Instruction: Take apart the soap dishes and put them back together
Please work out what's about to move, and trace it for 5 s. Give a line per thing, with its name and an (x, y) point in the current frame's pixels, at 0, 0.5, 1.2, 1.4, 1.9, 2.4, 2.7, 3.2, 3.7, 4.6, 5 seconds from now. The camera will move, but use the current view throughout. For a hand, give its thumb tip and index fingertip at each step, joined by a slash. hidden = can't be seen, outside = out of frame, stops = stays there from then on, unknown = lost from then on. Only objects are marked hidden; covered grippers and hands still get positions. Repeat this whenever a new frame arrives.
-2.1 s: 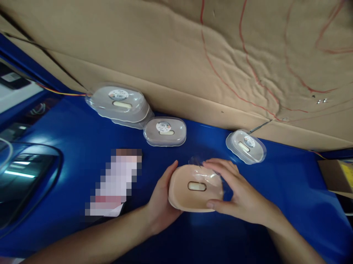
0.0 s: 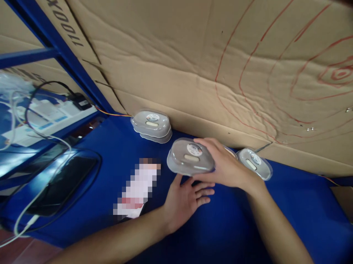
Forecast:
grey slotted soap tray: (190, 158) (198, 176) (205, 189) (202, 187) (191, 214) (181, 172) (184, 171) (184, 171) (184, 171) (182, 172) (180, 207)
clear soap dish lid with sticker: (192, 154) (199, 152) (185, 148) stops
cream soap dish base: (191, 158) (199, 175) (205, 188) (207, 187) (187, 218) (182, 240) (184, 236) (177, 225) (180, 211) (166, 237) (169, 232)
left hand: (188, 169)/(206, 176) (187, 168)/(205, 168) (192, 177)/(212, 180) (193, 175)/(214, 179) (174, 196)/(194, 199) (164, 219)/(192, 222) (164, 216)/(191, 218) (162, 217)/(183, 206) (177, 243)/(203, 252) (153, 217)/(171, 206) (163, 207)/(178, 200)
right hand: (195, 178)/(194, 143) (202, 171)/(201, 141) (187, 159)/(184, 136) (197, 201)/(191, 159) (194, 249)/(183, 196) (175, 187)/(172, 164) (174, 223)/(168, 186) (181, 257)/(171, 223) (180, 241)/(174, 212) (184, 189)/(179, 169) (189, 233)/(176, 199)

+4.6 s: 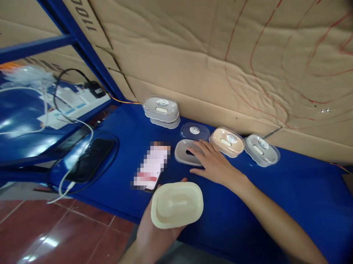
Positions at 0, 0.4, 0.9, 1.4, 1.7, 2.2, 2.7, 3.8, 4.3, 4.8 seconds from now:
grey slotted soap tray: (190, 153) (190, 177) (183, 197) (187, 191) (202, 191) (213, 184) (204, 172) (221, 172) (214, 170) (209, 170)
clear soap dish lid with sticker: (195, 132) (195, 132) (193, 131) (199, 171) (208, 190) (219, 186) (209, 172) (222, 171) (216, 170) (219, 170)
cream soap dish base: (177, 205) (180, 201) (183, 195) (189, 189) (202, 189) (214, 184) (206, 172) (221, 183) (216, 182) (216, 182)
left hand: (166, 188)/(181, 181) (174, 181)/(186, 176) (173, 183)/(184, 175) (178, 177)/(190, 175) (191, 171)/(209, 177) (207, 163)/(225, 169) (199, 157)/(214, 157) (215, 178)/(217, 161) (210, 168)/(210, 157) (211, 183)/(200, 145)
right hand: (192, 168)/(187, 150) (197, 200)/(186, 171) (192, 142)/(192, 124) (197, 191)/(195, 154) (205, 214)/(206, 176) (211, 203)/(224, 175) (206, 191)/(212, 158) (234, 209)/(225, 159) (217, 181)/(215, 162) (222, 170)/(218, 163)

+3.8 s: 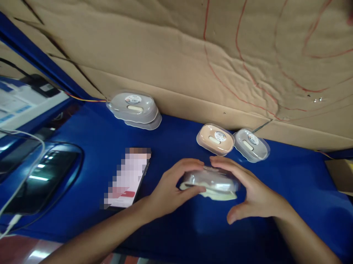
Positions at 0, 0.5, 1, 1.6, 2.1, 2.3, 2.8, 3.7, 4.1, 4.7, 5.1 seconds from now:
peach slotted soap tray: (215, 140) (215, 140) (215, 140) (215, 140) (215, 140) (215, 140) (215, 140) (215, 140) (215, 140) (211, 183) (215, 186)
clear soap dish lid with sticker: (216, 138) (216, 138) (216, 138) (216, 138) (216, 138) (216, 138) (216, 138) (216, 138) (216, 138) (215, 182) (230, 164)
cream soap dish base: (215, 140) (215, 140) (215, 140) (215, 140) (215, 140) (215, 140) (215, 140) hidden hidden (211, 183) (213, 184)
grey slotted soap tray: (208, 181) (202, 176) (196, 175) (222, 220) (215, 196) (213, 195) (213, 199) (176, 131) (185, 130) stops
clear soap dish lid with sticker: (210, 178) (205, 175) (208, 174) (211, 165) (219, 185) (218, 185) (215, 191) (176, 127) (185, 128) stops
cream soap dish base: (210, 192) (185, 131) stops
left hand: (202, 189)/(204, 169) (198, 174)/(197, 161) (200, 191)/(186, 147) (205, 210)/(213, 203) (195, 186)/(204, 191) (195, 186)/(203, 189) (200, 202)/(205, 171) (185, 206)/(205, 218) (193, 204)/(205, 205) (203, 196)/(201, 161) (199, 202)/(202, 164)
right hand: (224, 225)/(212, 166) (206, 189)/(202, 167) (211, 176)/(206, 168) (221, 165)/(215, 158) (247, 220)/(222, 178) (242, 243)/(222, 178) (241, 227)/(221, 181) (188, 145)/(174, 132) (203, 138)/(188, 131) (211, 197)/(205, 188) (224, 178)/(226, 161)

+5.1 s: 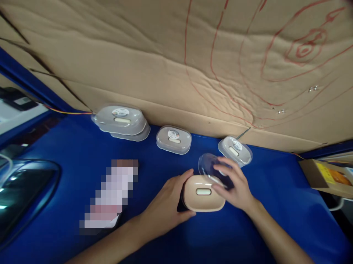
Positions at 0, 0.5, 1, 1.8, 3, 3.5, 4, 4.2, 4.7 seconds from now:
peach slotted soap tray: (204, 194) (205, 199) (194, 205) (212, 178) (205, 180) (205, 180) (205, 180) (205, 180) (219, 183)
clear soap dish lid with sticker: (216, 170) (204, 154) stops
cream soap dish base: (203, 192) (205, 198) (195, 206) (196, 206) (198, 229) (192, 215) (191, 228) (188, 225) (193, 230)
left hand: (189, 213)/(191, 173) (192, 217)/(198, 181) (178, 177)/(205, 189) (198, 211)/(194, 188) (171, 173)/(177, 180) (175, 176)/(180, 184) (181, 185)/(198, 193) (184, 190)/(211, 200) (183, 189)/(208, 204)
right hand: (211, 185)/(212, 168) (209, 193)/(201, 170) (194, 246)/(192, 202) (211, 195)/(211, 173) outside/(187, 219) (191, 260)/(182, 227) (194, 255)/(183, 258) outside/(182, 253) (224, 196)/(219, 177)

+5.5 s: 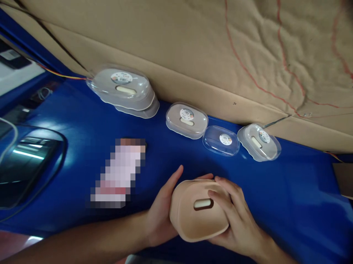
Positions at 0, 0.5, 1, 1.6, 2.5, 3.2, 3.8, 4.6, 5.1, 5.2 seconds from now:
peach slotted soap tray: (200, 209) (200, 202) (198, 199) (198, 190) (202, 199) (201, 198) (225, 151) (221, 138) stops
clear soap dish lid with sticker: (221, 140) (221, 140) (221, 140) (219, 158) (206, 197) (203, 196) (226, 149) (222, 136) stops
cream soap dish base: (202, 205) (203, 198) (202, 196) (199, 189) (202, 195) (200, 194) (223, 151) (219, 139) stops
grey slotted soap tray: (259, 143) (259, 143) (259, 143) (259, 143) (259, 143) (259, 143) (259, 143) (261, 149) (208, 205) (209, 205)
clear soap dish lid with sticker: (260, 141) (260, 141) (260, 141) (260, 141) (260, 141) (260, 141) (260, 141) (263, 146) (211, 202) (211, 201)
cream soap dish base: (256, 143) (256, 143) (256, 143) (256, 143) (256, 143) (256, 143) (256, 143) (259, 150) (209, 206) (209, 204)
left hand: (186, 167)/(211, 177) (190, 171)/(211, 173) (194, 169)/(209, 171) (187, 165)/(201, 168) (189, 163)/(209, 171) (190, 164)/(205, 169) (184, 163)/(205, 165) (195, 174)/(210, 180) (202, 177)/(217, 191) (203, 178)/(215, 190)
right hand: (202, 228)/(206, 194) (201, 221)/(209, 190) (205, 207)/(192, 196) (224, 179)/(229, 161) (220, 220)/(219, 193) (215, 224)/(217, 192) (226, 170)/(238, 150) (259, 156)/(270, 138) (209, 235)/(210, 190) (210, 236)/(210, 185)

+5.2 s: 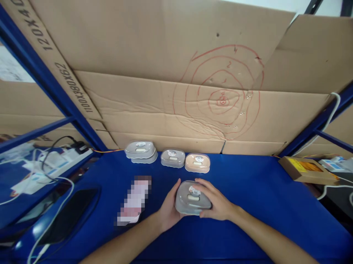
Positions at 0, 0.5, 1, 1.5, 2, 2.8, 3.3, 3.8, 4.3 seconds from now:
grey slotted soap tray: (193, 199) (192, 195) (184, 193) (183, 193) (192, 197) (199, 198) (216, 181) (214, 177) (214, 177)
clear soap dish lid with sticker: (194, 197) (193, 191) (204, 180) (223, 165) stops
cream soap dish base: (193, 199) (192, 196) (185, 192) (184, 192) (192, 196) (200, 199) (203, 203) (204, 195) (201, 204)
left hand: (184, 180)/(194, 188) (184, 177)/(193, 181) (177, 176)/(182, 177) (176, 176)/(178, 182) (185, 179)/(193, 187) (188, 182)/(201, 187) (197, 189)/(205, 197) (193, 197)/(197, 193) (174, 174)/(175, 195)
right hand: (198, 222)/(192, 187) (197, 212)/(193, 182) (204, 190)/(203, 173) (224, 173)/(224, 158) (222, 176)/(222, 163) (194, 219)/(199, 185) (218, 197)/(216, 177) (234, 179)/(229, 174) (201, 223)/(195, 206)

